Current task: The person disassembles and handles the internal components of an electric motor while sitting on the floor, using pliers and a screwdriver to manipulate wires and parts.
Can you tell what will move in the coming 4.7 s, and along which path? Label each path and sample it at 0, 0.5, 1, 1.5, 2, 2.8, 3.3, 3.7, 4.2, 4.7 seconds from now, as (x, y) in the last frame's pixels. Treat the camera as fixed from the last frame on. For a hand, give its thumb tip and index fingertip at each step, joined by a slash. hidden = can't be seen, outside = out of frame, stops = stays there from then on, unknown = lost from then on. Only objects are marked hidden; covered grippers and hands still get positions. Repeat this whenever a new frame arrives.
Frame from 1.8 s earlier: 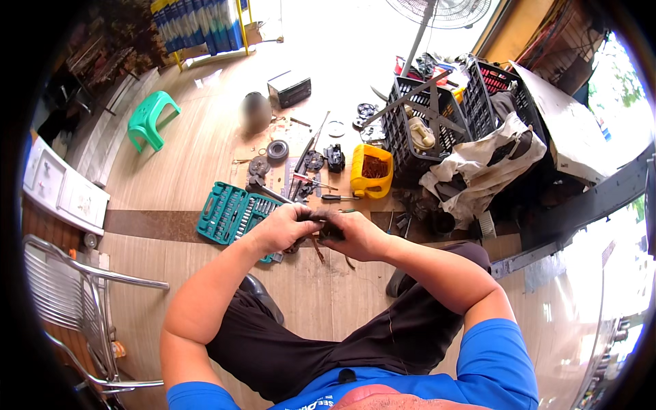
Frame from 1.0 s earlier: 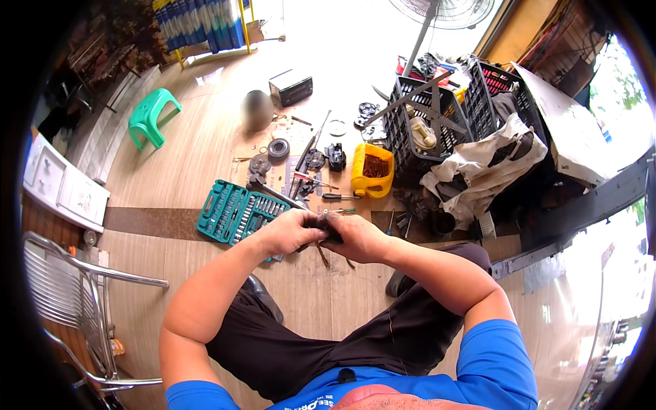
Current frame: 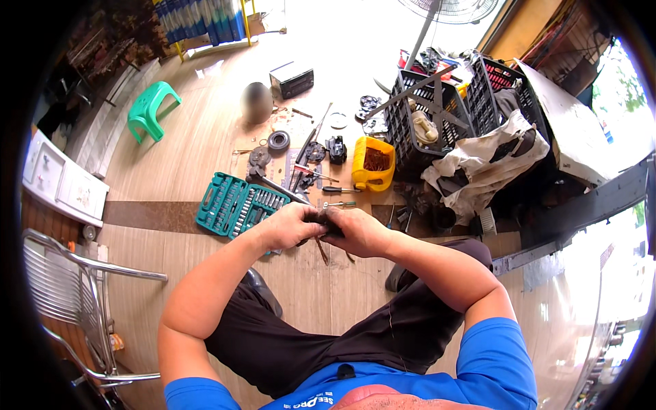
small bundle of copper wire: (320, 244) (321, 245) (321, 244) (321, 233) (318, 222) stops
left hand: (323, 231)/(325, 230) (326, 232)/(327, 232) (327, 231)/(329, 231) (318, 221)/(322, 219) (316, 215)/(317, 214) stops
right hand: (324, 238)/(324, 219) (324, 239)/(325, 220) (324, 236)/(326, 221) (324, 232)/(319, 215) (333, 216)/(335, 210) (336, 209)/(341, 206) (336, 209)/(343, 203) (337, 208)/(343, 203) (337, 203)/(342, 203) (336, 203)/(341, 204)

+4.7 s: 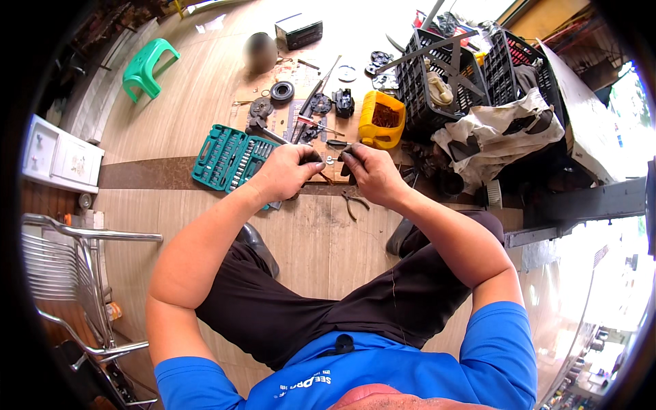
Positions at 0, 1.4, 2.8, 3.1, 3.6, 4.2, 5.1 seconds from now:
small bundle of copper wire: (322, 174) (314, 201) (321, 189) (323, 188) (368, 173) hidden hidden
left hand: (318, 167)/(321, 164) (303, 210)/(303, 208) (307, 190)/(303, 188) (307, 189)/(305, 186) (303, 202)/(299, 188) (296, 200)/(292, 186) (289, 204)/(288, 190)
right hand: (344, 157)/(349, 158) (320, 181)/(329, 178) (326, 201)/(333, 200) (328, 199)/(334, 198) (368, 180)/(378, 181) (399, 129)/(400, 136) (330, 256)/(329, 249)

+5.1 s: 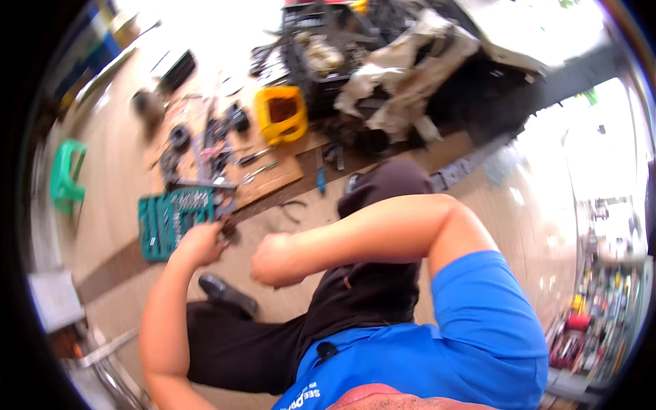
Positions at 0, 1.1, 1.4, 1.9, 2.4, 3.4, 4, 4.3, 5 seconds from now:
left hand: (224, 247)/(218, 234) (237, 225)/(234, 218) (238, 229)/(235, 220) unknown
right hand: (280, 278)/(277, 272) (256, 271)/(249, 263) (257, 269)/(250, 261) (258, 268)/(251, 258) (258, 267)/(251, 258) (263, 269)/(257, 256) (262, 231)/(256, 211) (262, 227)/(259, 214) (266, 209)/(264, 199)

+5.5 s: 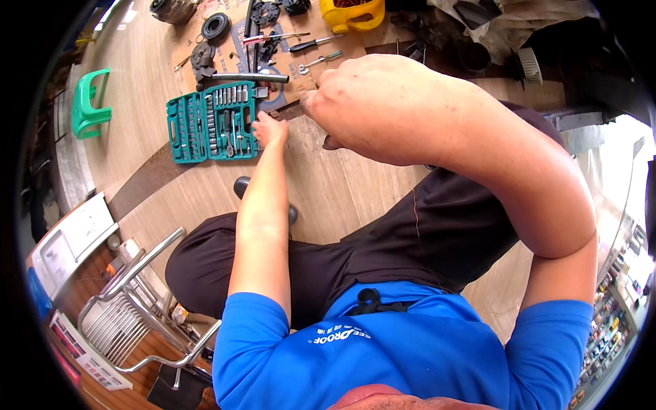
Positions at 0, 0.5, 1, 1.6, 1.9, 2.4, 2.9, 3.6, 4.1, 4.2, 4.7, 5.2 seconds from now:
copper-wound motor armature: (273, 120) (268, 106) (155, 220) (186, 192) (181, 211) (168, 211) (161, 228) (199, 240) (146, 246) (142, 251) (159, 252) (124, 282)
left hand: (283, 119)/(262, 117) (261, 110)/(255, 91) (169, 208)/(161, 123) (200, 189)/(174, 109) (166, 163)/(177, 112) (244, 182)/(197, 119) (234, 179)/(177, 136) (247, 213)/(206, 149) (218, 199)/(165, 143) (216, 203)/(165, 145) (218, 212)/(181, 159) (194, 230)/(145, 160)
right hand: (335, 144)/(342, 114) (347, 108)/(355, 82) (260, 144)/(284, 124) (226, 176)/(229, 120) (236, 172)/(227, 104) (255, 165)/(216, 102) (265, 160)/(254, 135) (272, 129)/(274, 124) (304, 214)/(313, 197) (307, 217)/(314, 199) (310, 186)/(309, 183) (371, 104)/(367, 104)

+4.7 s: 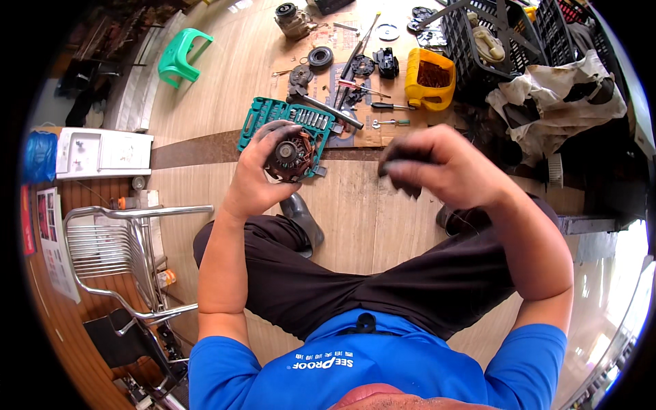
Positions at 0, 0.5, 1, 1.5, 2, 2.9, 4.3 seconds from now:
copper-wound motor armature: (290, 155) (271, 144) (233, 129) (264, 140) (310, 150) (311, 162) (296, 148)
left hand: (296, 182)/(297, 129) (278, 179)/(270, 115) (248, 151)/(234, 109) (282, 168)/(265, 117) (320, 175)/(310, 120) (314, 194)/(307, 124) (311, 179)/(289, 114)
right hand: (390, 172)/(386, 175) (426, 159)/(423, 159) (396, 239)/(401, 238) (386, 227)/(388, 194) (337, 192)/(339, 191) (369, 164)/(362, 157) (345, 202)/(349, 189)

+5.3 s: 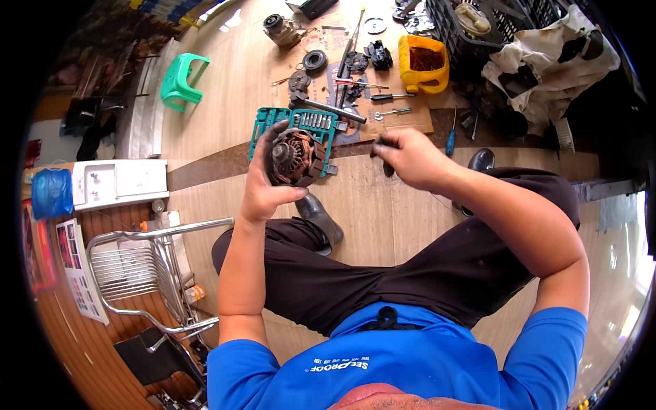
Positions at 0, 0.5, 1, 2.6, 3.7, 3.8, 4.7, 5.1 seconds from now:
copper-wound motor armature: (293, 158) (281, 144) (294, 141) (327, 164) (297, 145) (299, 145) (310, 155) (321, 166)
left hand: (304, 190)/(285, 122) (297, 167)/(266, 115) (312, 163)/(284, 117) (335, 183)/(320, 132) (315, 164)/(283, 126) (314, 163)/(283, 125) (322, 170)/(289, 124) (322, 182)/(311, 133)
right hand: (374, 153)/(374, 158) (371, 243)/(372, 240) (376, 241)/(375, 238) (360, 147)/(358, 162) (368, 240)/(369, 235) (370, 238)/(371, 234) (347, 176)/(352, 177) (348, 160)/(353, 167)

